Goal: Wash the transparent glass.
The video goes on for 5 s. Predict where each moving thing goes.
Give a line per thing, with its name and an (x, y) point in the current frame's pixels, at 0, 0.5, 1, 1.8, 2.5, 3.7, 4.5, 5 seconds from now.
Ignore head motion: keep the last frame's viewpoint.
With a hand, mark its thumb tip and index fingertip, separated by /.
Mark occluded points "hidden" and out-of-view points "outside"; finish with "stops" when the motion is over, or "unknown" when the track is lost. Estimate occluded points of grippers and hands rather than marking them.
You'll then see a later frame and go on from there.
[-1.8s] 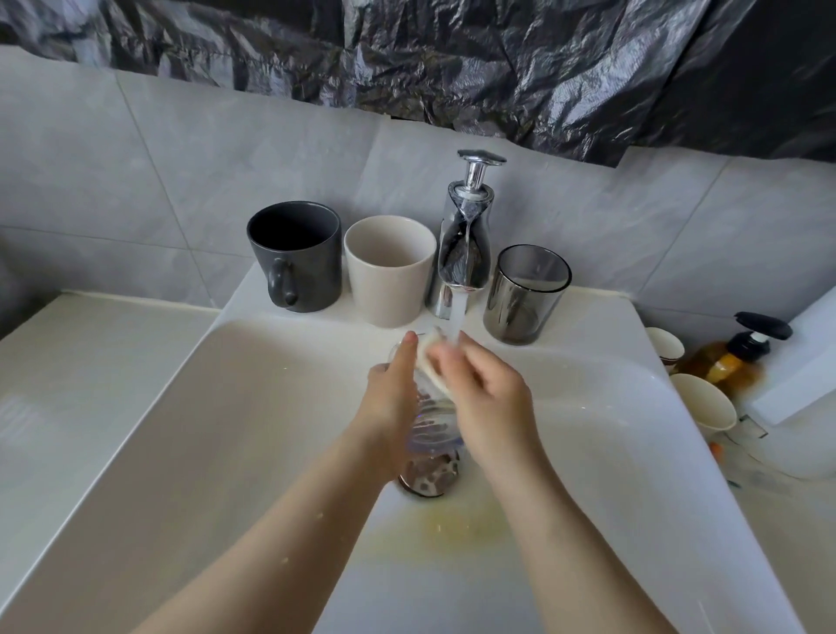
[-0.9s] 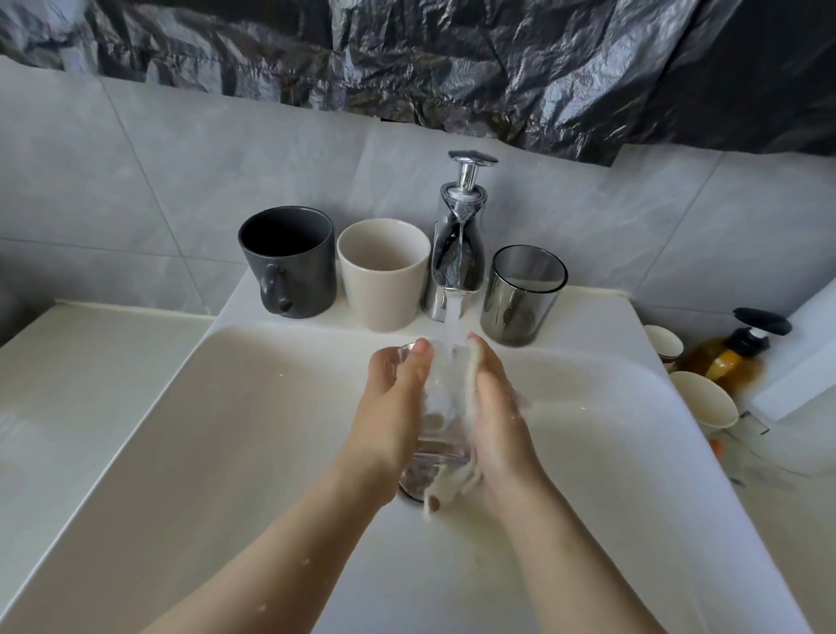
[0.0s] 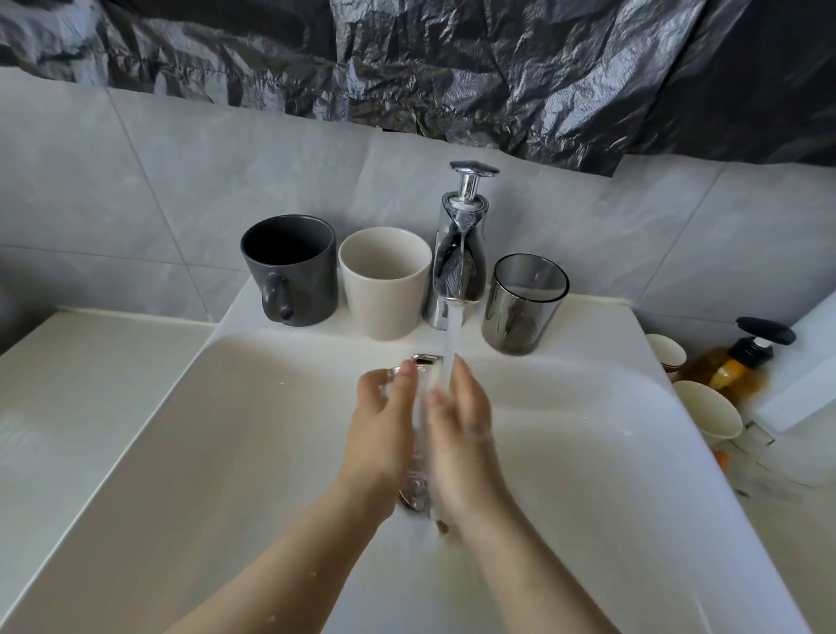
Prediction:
transparent iridescent glass: (419, 425) (415, 415) (409, 422) (422, 415) (412, 426) (420, 421) (434, 428) (436, 421)
cream spotted dishcloth: (436, 484) (428, 405) (426, 390) (446, 467) (427, 381) (447, 455) (465, 448) (468, 445)
left hand: (401, 355)/(405, 367) (396, 347)/(410, 368) (411, 350)/(421, 386) (412, 342)/(440, 377) (417, 342)/(437, 374) (418, 352)/(457, 394) (420, 357)/(452, 389) (415, 349)/(462, 385)
right hand: (426, 380)/(432, 342) (414, 376)/(403, 350) (411, 394)/(411, 346) (460, 355)/(463, 330) (429, 374)/(424, 334) (448, 366)/(434, 350) (476, 354)/(458, 342) (463, 350)/(449, 336)

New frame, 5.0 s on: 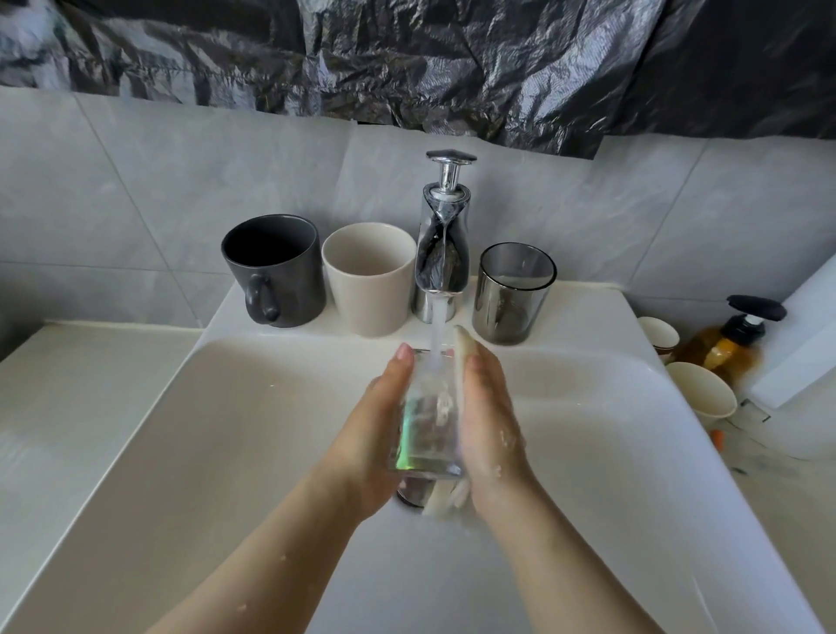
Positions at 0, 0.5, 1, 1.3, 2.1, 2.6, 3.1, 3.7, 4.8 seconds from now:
transparent iridescent glass: (428, 416) (425, 412) (419, 409) (407, 407) (395, 400) (399, 402) (410, 407) (413, 403) (418, 391)
cream spotted dishcloth: (460, 438) (460, 426) (447, 469) (431, 434) (410, 395) (417, 432) (431, 444) (439, 439) (441, 427)
left hand: (402, 344)/(453, 377) (391, 349)/(447, 373) (388, 340)/(444, 377) (390, 346)/(438, 376) (391, 343)/(431, 372) (390, 341)/(409, 365) (404, 337)/(423, 365) (401, 346)/(445, 378) (420, 335)/(435, 373)
right hand: (451, 343)/(436, 329) (456, 339)/(442, 318) (449, 343)/(437, 320) (423, 359)/(421, 325) (387, 396)/(410, 333) (420, 371)/(428, 327) (425, 358)/(442, 320) (434, 355)/(437, 322) (445, 350)/(456, 317)

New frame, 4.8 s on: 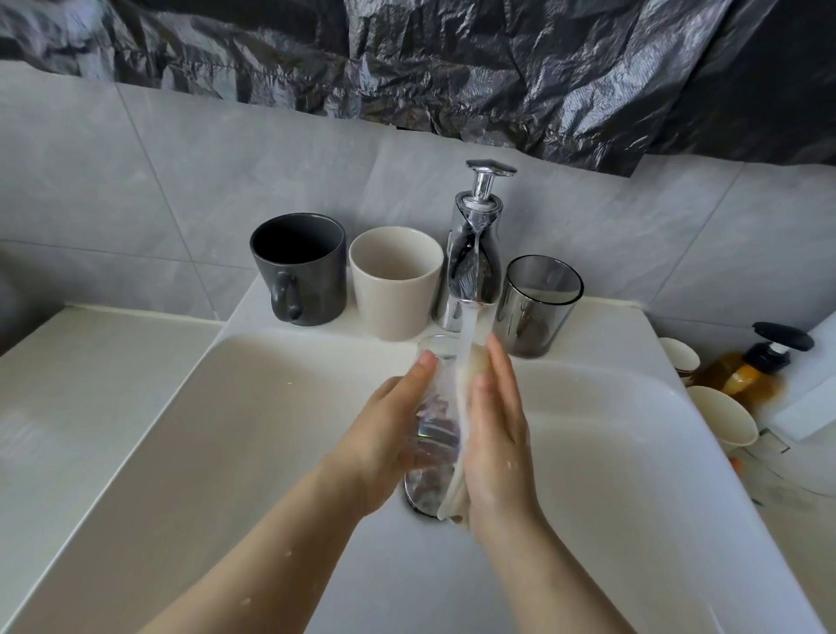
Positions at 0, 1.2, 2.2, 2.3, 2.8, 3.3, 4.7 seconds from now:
transparent iridescent glass: (438, 399) (413, 383) (401, 395) (413, 399) (415, 406) (445, 407) (442, 392)
cream spotted dishcloth: (462, 438) (448, 435) (436, 408) (454, 418) (470, 396) (461, 466) (448, 465)
left hand: (446, 343)/(454, 382) (431, 370)/(401, 367) (423, 366)/(418, 376) (435, 384)/(426, 380) (448, 378)/(417, 387) (444, 378)/(438, 390) (438, 358)/(431, 381)
right hand: (470, 360)/(482, 327) (440, 368)/(424, 340) (435, 391)/(426, 343) (453, 382)/(454, 332) (434, 407)/(434, 356) (487, 369)/(438, 383) (488, 367)/(433, 378)

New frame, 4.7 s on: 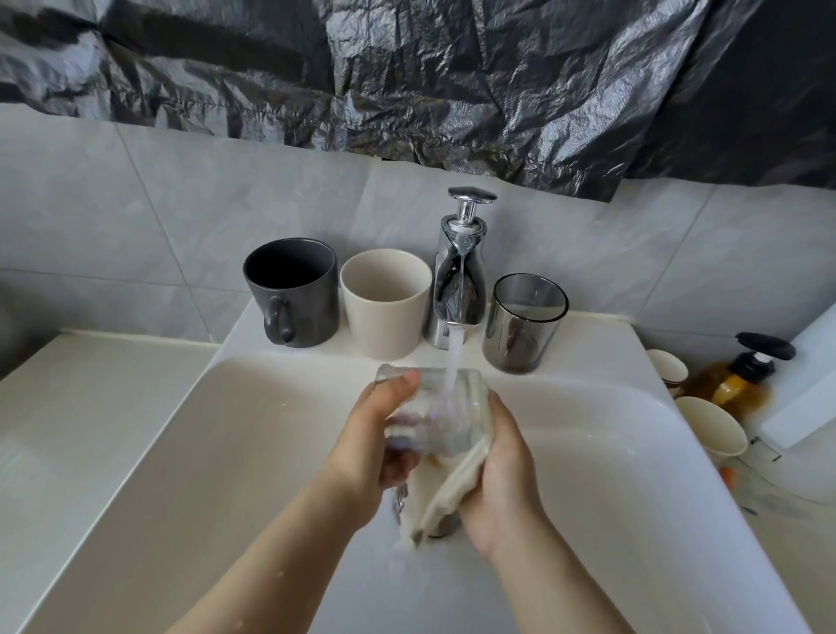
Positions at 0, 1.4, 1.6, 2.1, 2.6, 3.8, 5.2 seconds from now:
transparent iridescent glass: (434, 410) (410, 471) (429, 457) (427, 439) (402, 427) (435, 435) (432, 426)
cream spotted dishcloth: (441, 484) (450, 478) (464, 474) (498, 462) (448, 404) (438, 456) (423, 443)
left hand: (428, 377)/(423, 400) (436, 410)/(452, 429) (437, 407)/(462, 425) (418, 392)/(433, 417) (395, 384)/(411, 409) (419, 387)/(420, 398) (412, 371)/(424, 412)
right hand: (478, 384)/(425, 396) (418, 392)/(436, 433) (471, 376)/(482, 433) (562, 378)/(534, 405) (424, 412)/(412, 382) (413, 471)/(389, 421) (409, 464)/(404, 441)

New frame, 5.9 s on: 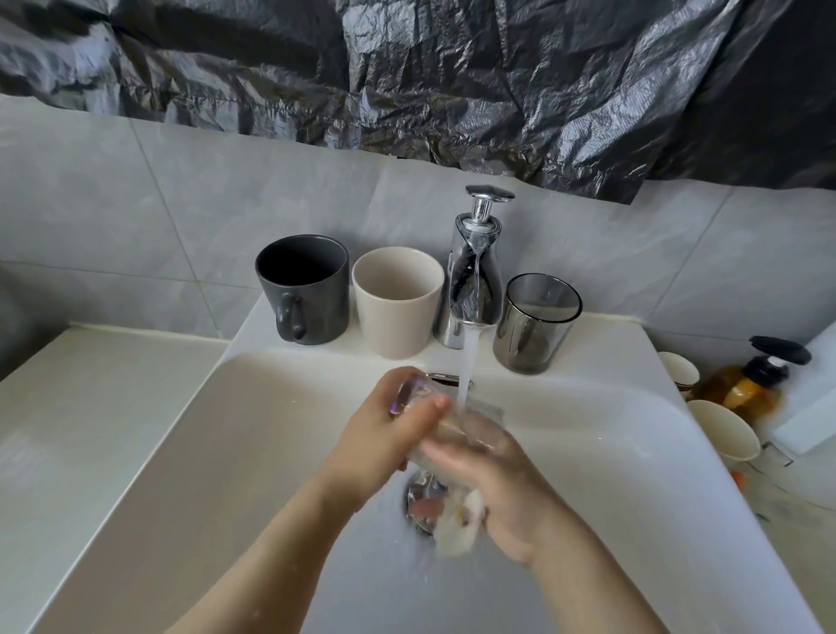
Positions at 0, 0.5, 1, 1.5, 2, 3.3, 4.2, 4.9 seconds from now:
transparent iridescent glass: (448, 425) (451, 427) (450, 428) (447, 422) (449, 425) (471, 426) (440, 417) (445, 428)
cream spotted dishcloth: (458, 507) (448, 456) (447, 442) (438, 438) (443, 438) (486, 468) (444, 420) (443, 437)
left hand: (449, 396)/(439, 382) (424, 376)/(439, 385) (424, 377)/(439, 395) (448, 380)/(432, 401) (423, 370)/(439, 388) (457, 405)/(467, 377) (416, 369)/(444, 411) (423, 365)/(441, 394)
right hand: (413, 455)/(404, 412) (414, 467)/(399, 416) (413, 453)/(398, 437) (413, 464)/(399, 413) (411, 456)/(398, 429) (476, 429)/(457, 385) (421, 450)/(420, 401) (417, 471)/(404, 410)

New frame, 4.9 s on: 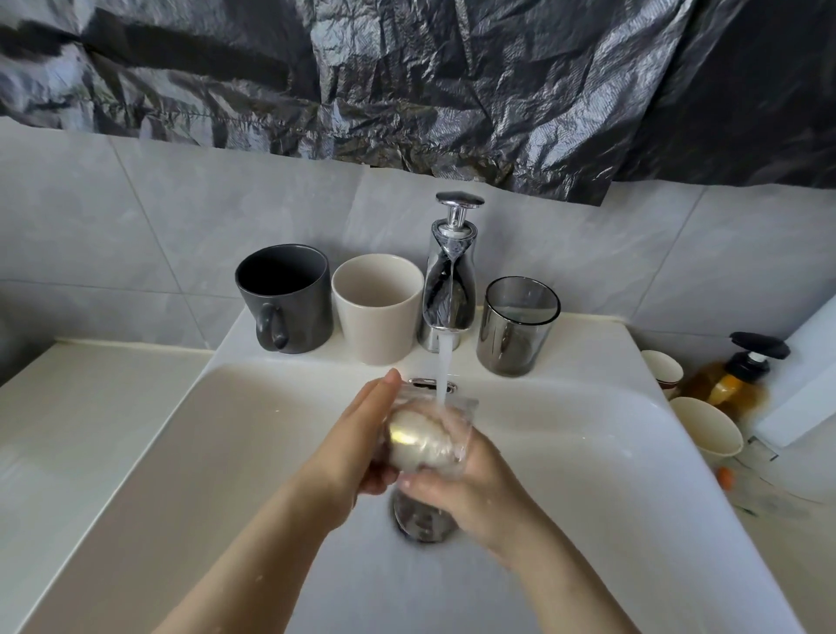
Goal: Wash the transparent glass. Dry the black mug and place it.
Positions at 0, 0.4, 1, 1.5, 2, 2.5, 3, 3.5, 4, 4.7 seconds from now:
transparent iridescent glass: (427, 433) (443, 426) (438, 452) (464, 443) (409, 433) (363, 460) (428, 460) (571, 492) (625, 362) (615, 334)
cream spotted dishcloth: (422, 442) (486, 451) (505, 440) (482, 337) (476, 355) (489, 536) (523, 572) (661, 559) (692, 474) (691, 477)
chrome faucet lever: (460, 200) (460, 200) (460, 200) (460, 200) (455, 216) stops
left hand: (403, 371)/(423, 399) (441, 420)/(423, 387) (421, 408)/(416, 414) (442, 381)/(430, 400) (378, 370)/(371, 400) (393, 415)/(355, 367) (396, 441)/(388, 441) (619, 527)/(545, 450) (653, 383)/(595, 351) (624, 388)/(573, 357)
right hand: (397, 477)/(383, 416) (494, 379)/(464, 423) (508, 398)/(506, 422) (476, 276)/(487, 184) (483, 295)/(449, 227) (482, 467)/(465, 480) (497, 486)/(482, 437) (623, 464)/(621, 445) (702, 404)/(697, 391) (710, 404)/(705, 399)

